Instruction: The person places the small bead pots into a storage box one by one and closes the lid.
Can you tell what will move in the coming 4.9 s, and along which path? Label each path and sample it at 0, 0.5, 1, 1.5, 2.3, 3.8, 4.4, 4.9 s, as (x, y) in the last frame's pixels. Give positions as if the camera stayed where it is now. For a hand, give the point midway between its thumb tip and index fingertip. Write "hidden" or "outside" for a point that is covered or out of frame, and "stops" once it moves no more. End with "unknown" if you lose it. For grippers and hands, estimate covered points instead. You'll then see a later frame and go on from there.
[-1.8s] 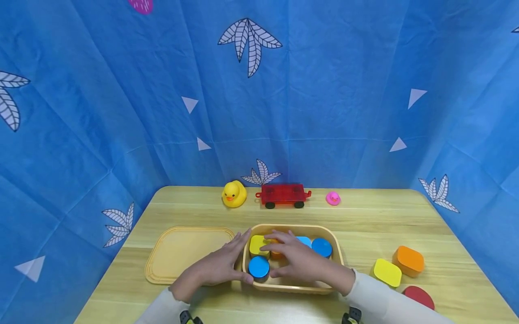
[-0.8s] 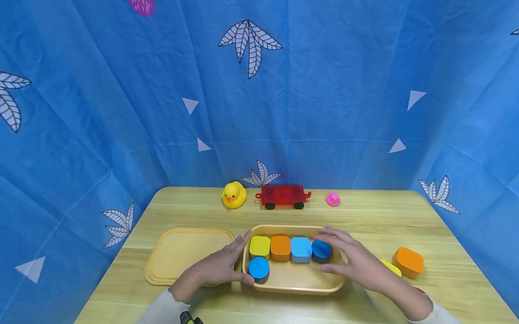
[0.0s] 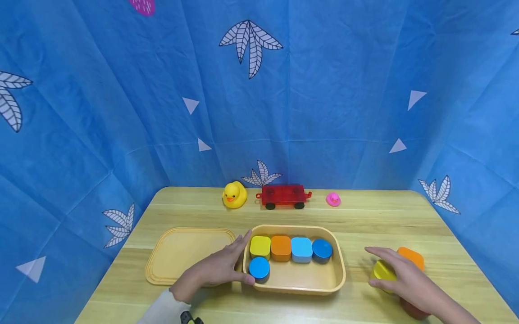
yellow square bead pot: (384, 273) (383, 276) (383, 271) (372, 257) (324, 253) (281, 267) stops
right hand: (364, 263) (372, 273) (372, 268) (362, 254) (318, 251) (279, 267) (294, 260) (322, 255)

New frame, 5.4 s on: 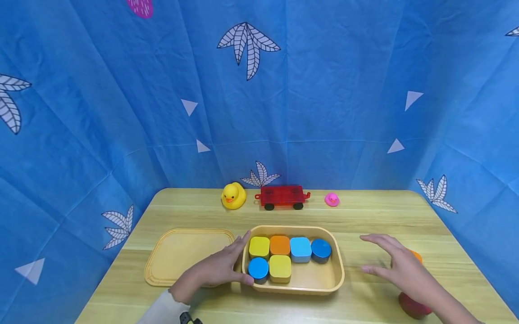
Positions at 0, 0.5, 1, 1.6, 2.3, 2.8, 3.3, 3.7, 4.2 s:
orange square bead pot: (416, 257) (416, 257) (407, 260) (393, 253) (356, 242) (322, 255) (304, 265) stops
right hand: (359, 250) (391, 252) (400, 256) (387, 250) (350, 240) (317, 252) (301, 263) stops

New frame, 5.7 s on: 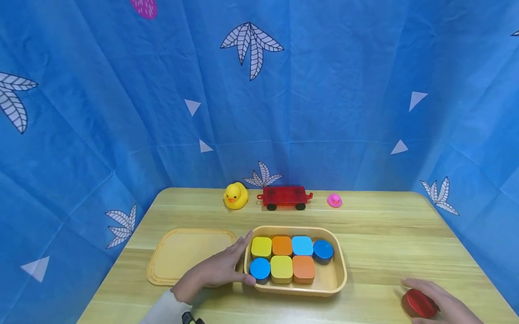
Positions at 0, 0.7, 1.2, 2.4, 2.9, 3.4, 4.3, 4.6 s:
red round bead pot: (419, 304) (406, 290) (377, 271) (329, 267) (328, 271) (327, 276) stops
right hand: (405, 297) (397, 287) (371, 269) (322, 266) (320, 268) (322, 263) (227, 264) (216, 265)

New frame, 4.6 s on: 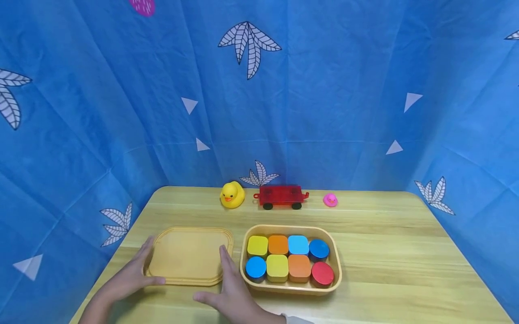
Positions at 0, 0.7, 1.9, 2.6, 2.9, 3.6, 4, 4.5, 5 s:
beige storage box lid: (189, 256) (188, 256) (187, 241) (255, 226) (282, 228) (289, 226) (290, 240) (288, 250) (289, 253)
left hand: (163, 255) (159, 258) (150, 243) (211, 232) (235, 232) (241, 222) (246, 210) (252, 223) (254, 228)
right hand: (211, 263) (216, 257) (222, 249) (300, 234) (329, 236) (348, 229) (339, 228) (331, 232) (329, 233)

